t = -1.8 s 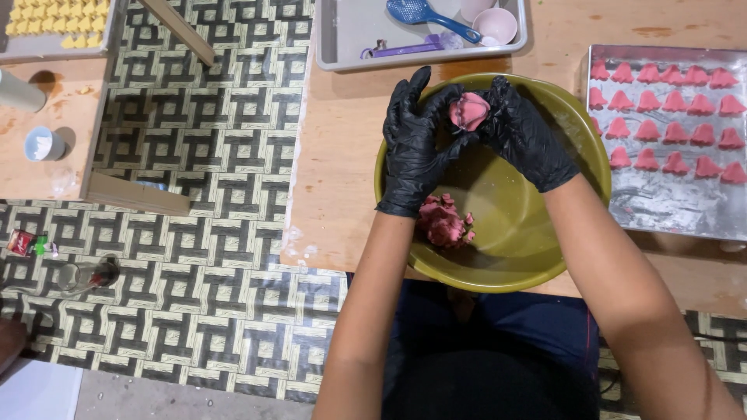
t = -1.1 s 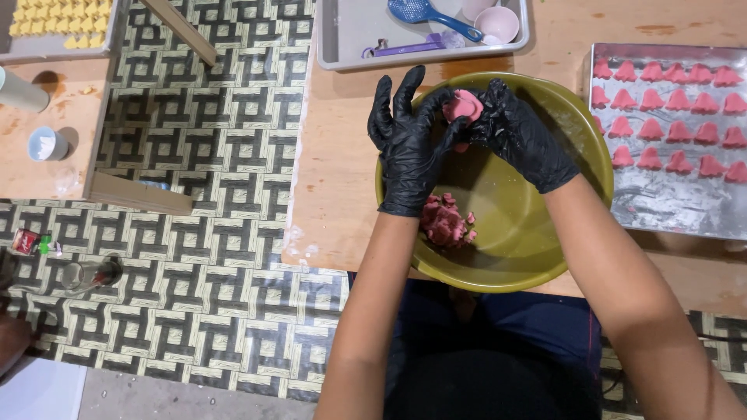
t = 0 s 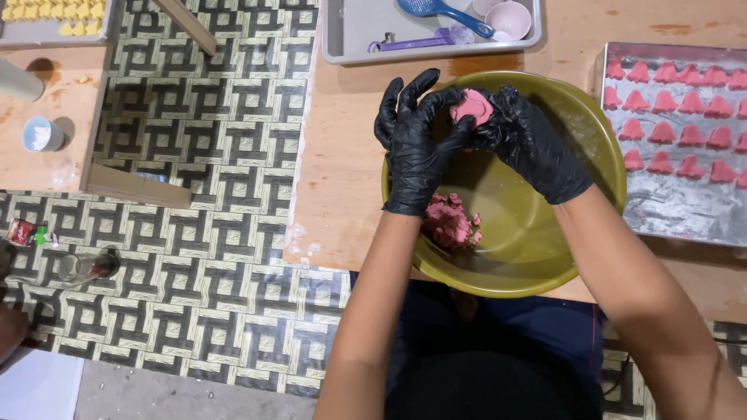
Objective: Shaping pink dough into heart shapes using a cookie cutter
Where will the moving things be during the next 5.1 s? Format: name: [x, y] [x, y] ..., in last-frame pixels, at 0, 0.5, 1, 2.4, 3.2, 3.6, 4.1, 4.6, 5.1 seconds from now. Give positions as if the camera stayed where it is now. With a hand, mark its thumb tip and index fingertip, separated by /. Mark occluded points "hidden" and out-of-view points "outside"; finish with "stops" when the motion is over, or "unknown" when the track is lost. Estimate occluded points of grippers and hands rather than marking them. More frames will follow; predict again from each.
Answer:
small metal cookie cutter: [472, 108] [476, 112] [476, 118] [462, 106] [481, 118] [457, 102] [483, 109] [485, 115] [444, 90]
pink dough cookie: [473, 107] [477, 119] [480, 124] [464, 112] [481, 125] [459, 108] [485, 114] [498, 102] [511, 91]
left hand: [475, 125]/[458, 100] [475, 133]/[462, 94] [474, 134]/[470, 103] [466, 128]/[446, 90] [477, 136]/[464, 97] [468, 119]/[442, 89] [482, 125]/[480, 94] [477, 125]/[483, 92] [456, 106]/[426, 84]
right hand: [475, 129]/[461, 99] [485, 132]/[466, 105] [497, 104]/[486, 108] [459, 207]/[446, 196] [483, 144]/[464, 121] [464, 172]/[454, 156] [480, 109]/[477, 104] [484, 119]/[470, 109] [546, 83]/[516, 82]

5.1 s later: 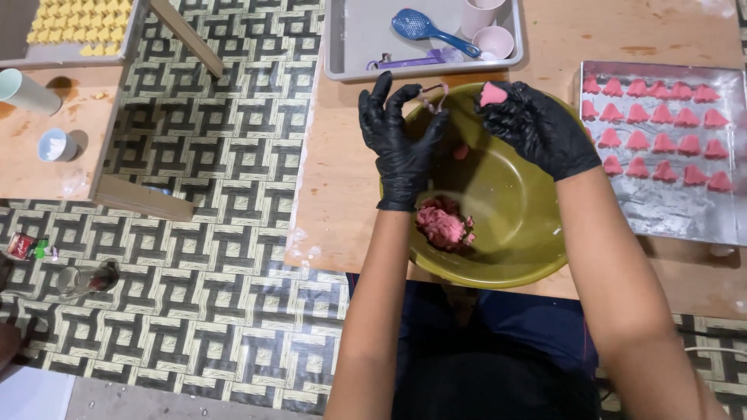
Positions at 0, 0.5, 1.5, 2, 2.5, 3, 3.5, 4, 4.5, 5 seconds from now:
small metal cookie cutter: [434, 98] [447, 109] [454, 114] [453, 113] [446, 106] [439, 105] [436, 109] stops
pink dough cookie: [493, 94] [655, 92] [619, 198] [614, 194] stops
small pink dough lump: [461, 152] [461, 152] [461, 152] [461, 152] [460, 154] [498, 91] [497, 77] [498, 75] [502, 81] [489, 87]
left hand: [445, 113]/[418, 92] [456, 128]/[431, 101] [463, 132]/[439, 107] [462, 134]/[438, 106] [457, 122]/[431, 102] [451, 116]/[421, 97] [450, 119]/[421, 99] stops
right hand: [526, 94]/[500, 94] [663, 113]/[668, 89] [625, 204]/[614, 182] [634, 184]/[624, 170] [464, 141]/[464, 134] [503, 107]/[486, 78] [512, 73]/[499, 72] [507, 77]/[499, 67] [502, 78]/[499, 64] [502, 79]/[491, 69]

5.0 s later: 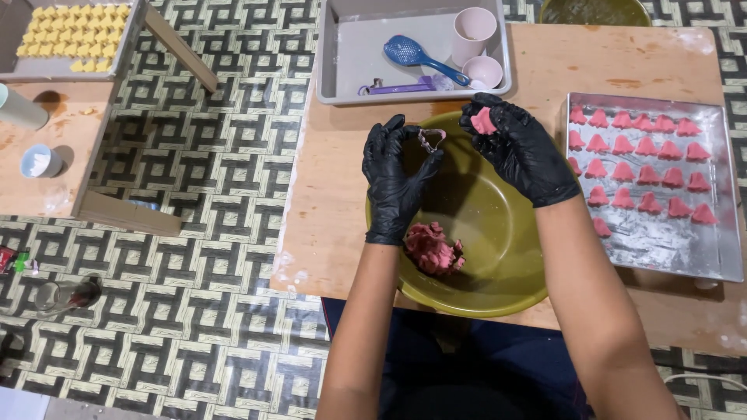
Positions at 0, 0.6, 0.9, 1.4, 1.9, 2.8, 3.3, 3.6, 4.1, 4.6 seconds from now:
small pink dough lump: [483, 121] [500, 107] [498, 111] [501, 114] [518, 107] [500, 115] [502, 119] stops
right hand: [496, 113]/[486, 103] [492, 114]/[493, 93] [498, 114]/[494, 103] [500, 110]/[492, 103] [540, 93]/[504, 84] [515, 99]/[500, 97] [523, 99]/[499, 101] [513, 103]/[496, 105] [497, 107]/[493, 112] [490, 113]/[491, 111]

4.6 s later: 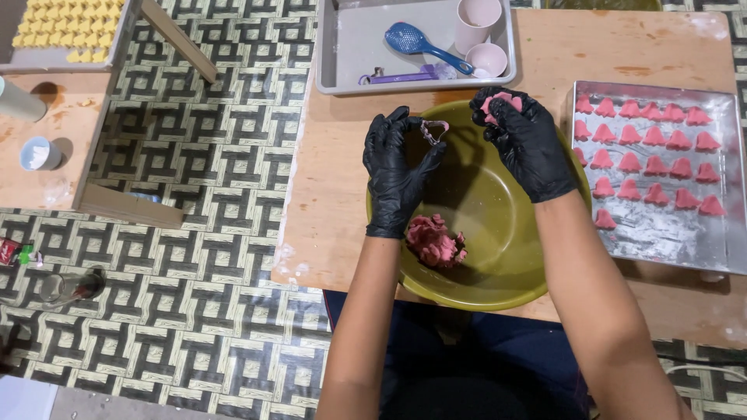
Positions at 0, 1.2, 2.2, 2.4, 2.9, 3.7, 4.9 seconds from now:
small pink dough lump: [500, 107] [497, 111] [487, 100] [483, 102] [499, 90] [515, 85] [500, 103]
right hand: [493, 99]/[494, 97] [514, 95]/[501, 88] [498, 109]/[487, 77] [498, 107]/[485, 86] [525, 90]/[501, 75] [509, 100]/[511, 67] [512, 95]/[506, 84]

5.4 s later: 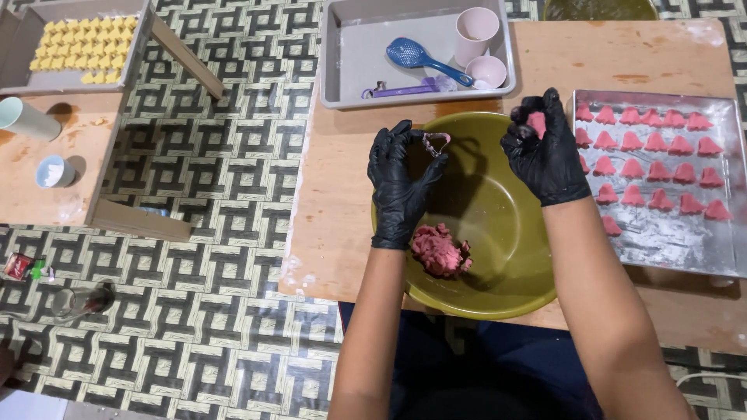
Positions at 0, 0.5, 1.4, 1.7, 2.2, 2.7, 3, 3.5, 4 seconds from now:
small pink dough lump: [536, 124] [492, 122] [502, 120] [524, 123] [501, 115] [527, 139] [487, 128] [492, 128] [498, 129]
right hand: [553, 91]/[532, 104] [509, 112]/[496, 107] [509, 108]/[503, 91] [535, 97]/[520, 107] [517, 94]/[503, 98] [546, 91]/[535, 121] [497, 116]/[486, 108] [512, 103]/[509, 138] [499, 118]/[483, 117]

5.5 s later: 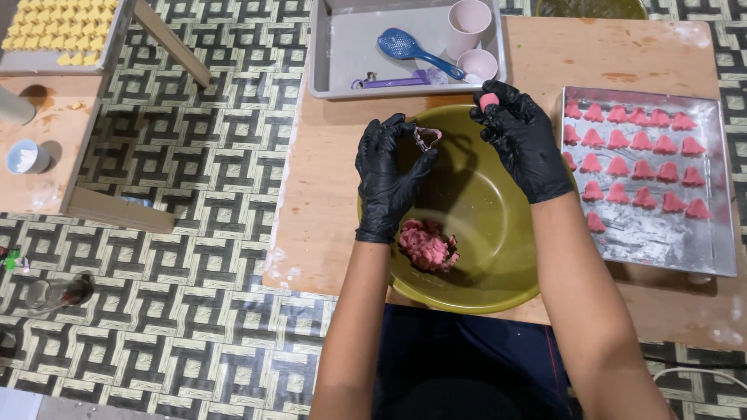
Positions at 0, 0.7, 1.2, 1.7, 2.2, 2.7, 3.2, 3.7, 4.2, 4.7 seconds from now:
right hand: [487, 104]/[489, 90] [500, 99]/[490, 97] [495, 102]/[492, 95] [493, 104]/[493, 94] [480, 111]/[489, 95] [491, 105]/[494, 97] [507, 97]/[501, 100] [507, 94]/[497, 96] [500, 97]/[497, 94] [508, 92]/[501, 94]

